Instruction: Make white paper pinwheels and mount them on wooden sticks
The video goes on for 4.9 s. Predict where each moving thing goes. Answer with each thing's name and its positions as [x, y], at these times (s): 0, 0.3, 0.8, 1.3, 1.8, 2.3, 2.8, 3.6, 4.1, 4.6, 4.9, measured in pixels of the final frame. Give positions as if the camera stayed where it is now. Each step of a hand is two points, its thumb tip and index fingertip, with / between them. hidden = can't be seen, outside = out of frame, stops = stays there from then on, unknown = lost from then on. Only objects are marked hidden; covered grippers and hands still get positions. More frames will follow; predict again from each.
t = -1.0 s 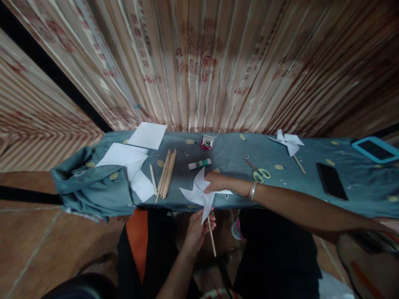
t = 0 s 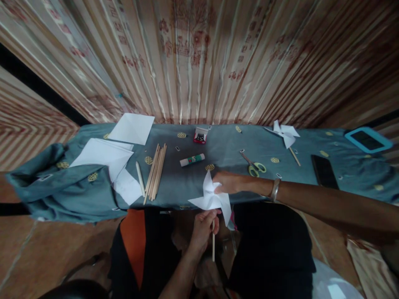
wooden stick: [213, 232] [214, 232] [214, 232] [216, 230] [214, 229] [216, 229] [215, 230] [217, 230] [222, 229] [226, 226] [219, 230]
left hand: [217, 209]/[222, 216] [218, 208]/[223, 214] [218, 208]/[222, 213] [218, 207]/[223, 215] [218, 207]/[221, 216] [218, 206]/[222, 217] [219, 207]/[222, 214] [219, 220]/[222, 224] [224, 218]/[228, 225] [227, 216]/[231, 221] [221, 217]/[226, 229]

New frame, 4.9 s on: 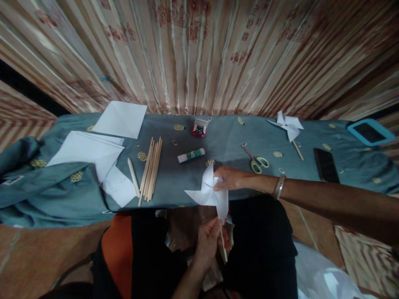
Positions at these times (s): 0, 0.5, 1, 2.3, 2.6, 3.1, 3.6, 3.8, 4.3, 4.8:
wooden stick: [221, 231] [208, 228] [202, 224] [219, 229] [209, 228] [201, 218] [210, 225] [214, 225] [219, 224] [221, 225]
left hand: [224, 218]/[228, 229] [214, 217]/[216, 225] [208, 216]/[209, 221] [223, 219]/[227, 227] [216, 218]/[215, 234] [204, 215]/[207, 222] [216, 216]/[215, 236] [218, 217]/[223, 228] [223, 215]/[227, 230] [223, 215]/[228, 227]

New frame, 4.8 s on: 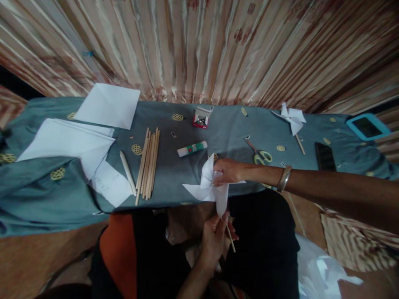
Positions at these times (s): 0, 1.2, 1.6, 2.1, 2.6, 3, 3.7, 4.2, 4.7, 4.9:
white paper pinwheel: [212, 184] [218, 165] [223, 87] [214, 95] [219, 97] [215, 95] [232, 109] [226, 105] stops
wooden stick: [226, 223] [226, 222] [225, 154] [221, 149] [219, 146] [217, 144] [223, 150] [220, 149] [221, 151] [223, 151]
left hand: [229, 213]/[232, 224] [235, 209]/[230, 205] [240, 136]/[229, 142] [230, 132]/[224, 138] [229, 138]/[222, 141] [223, 143]/[221, 146] [230, 152]/[223, 152] [225, 151]/[219, 150] [227, 150]/[222, 150] [229, 150]/[223, 150]
right hand: [216, 184]/[216, 183] [239, 148]/[229, 157] [245, 140]/[233, 152] [224, 160]/[218, 170] [217, 160]/[217, 169] [216, 159]/[216, 167] [266, 119]/[257, 121] [250, 129]/[244, 135] [240, 135]/[234, 141] [236, 136]/[231, 144]

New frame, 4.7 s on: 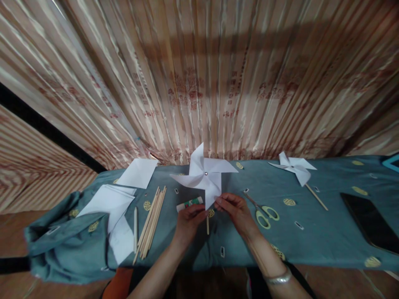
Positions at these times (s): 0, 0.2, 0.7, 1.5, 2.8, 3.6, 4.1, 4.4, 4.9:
white paper pinwheel: [206, 174] [205, 175] [206, 175] [209, 176] [214, 180] [221, 186] [228, 191] stops
wooden stick: [207, 212] [208, 212] [206, 210] [208, 210] [210, 215] [215, 223] [221, 228] [222, 230] [223, 231]
left hand: [211, 212]/[209, 210] [212, 211]/[210, 210] [210, 213]/[208, 212] [210, 214]/[208, 212] [212, 219]/[211, 218] [220, 229]/[215, 228] [226, 235]/[221, 234] [228, 236]/[223, 235] [230, 238]/[225, 237]
right hand: [217, 199]/[216, 202] [212, 201]/[213, 206] [236, 187]/[233, 195] [220, 196]/[221, 201] [224, 193]/[221, 196] [245, 192]/[227, 186] [236, 190]/[238, 194] [235, 190]/[236, 190] [231, 190]/[231, 189]

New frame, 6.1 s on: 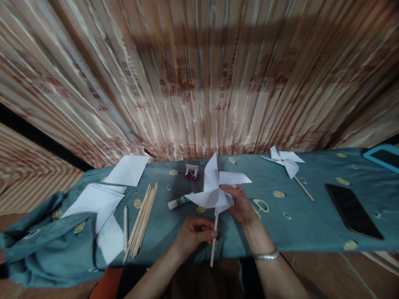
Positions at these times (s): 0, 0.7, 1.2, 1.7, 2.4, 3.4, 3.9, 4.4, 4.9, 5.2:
white paper pinwheel: [218, 186] [216, 184] [216, 184] [214, 181] [203, 174] [205, 174] [225, 192] [229, 195] [228, 193] [226, 193]
wooden stick: [215, 228] [215, 228] [214, 227] [211, 222] [202, 211] [201, 213] [202, 219] [204, 221] [204, 218] [204, 215]
left hand: [221, 234]/[219, 233] [221, 231]/[218, 232] [221, 230]/[218, 230] [217, 224]/[215, 224] [207, 215]/[204, 214] [206, 214]/[203, 214] [205, 224]/[204, 225] [206, 225]/[205, 228] [206, 220]/[207, 218] [206, 217]/[206, 217]
right hand: [220, 187]/[221, 182] [218, 185]/[221, 183] [218, 184]/[220, 182] [220, 182]/[218, 181] [217, 189]/[215, 191] [225, 188]/[216, 185] [248, 181]/[234, 177] [235, 191]/[229, 183] [232, 192]/[228, 186] [229, 195]/[227, 188]

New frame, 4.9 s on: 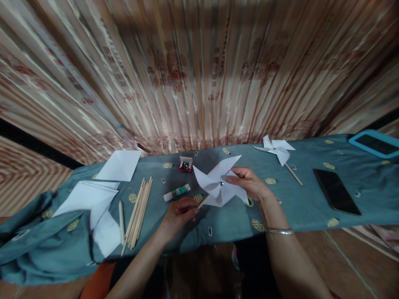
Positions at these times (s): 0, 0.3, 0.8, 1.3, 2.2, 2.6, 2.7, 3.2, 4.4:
white paper pinwheel: [221, 183] [220, 182] [218, 184] [215, 189] [212, 185] [210, 184] [209, 183] [213, 173] [209, 174]
wooden stick: [199, 208] [198, 205] [200, 205] [195, 217] [200, 224] [199, 222] [197, 220] [197, 203] [199, 204]
left hand: [201, 210]/[201, 208] [201, 207]/[200, 207] [202, 209]/[201, 194] [206, 209]/[206, 195] [211, 212]/[209, 199] [210, 210]/[207, 197] [209, 210]/[206, 196] [201, 202]/[198, 197] [202, 204]/[201, 199]
right hand: [225, 181]/[222, 176] [222, 184]/[220, 178] [220, 186]/[219, 181] [218, 190]/[218, 187] [214, 187]/[212, 183] [211, 185]/[210, 178] [211, 183]/[210, 176] [214, 172]/[215, 168] [210, 172]/[209, 171]

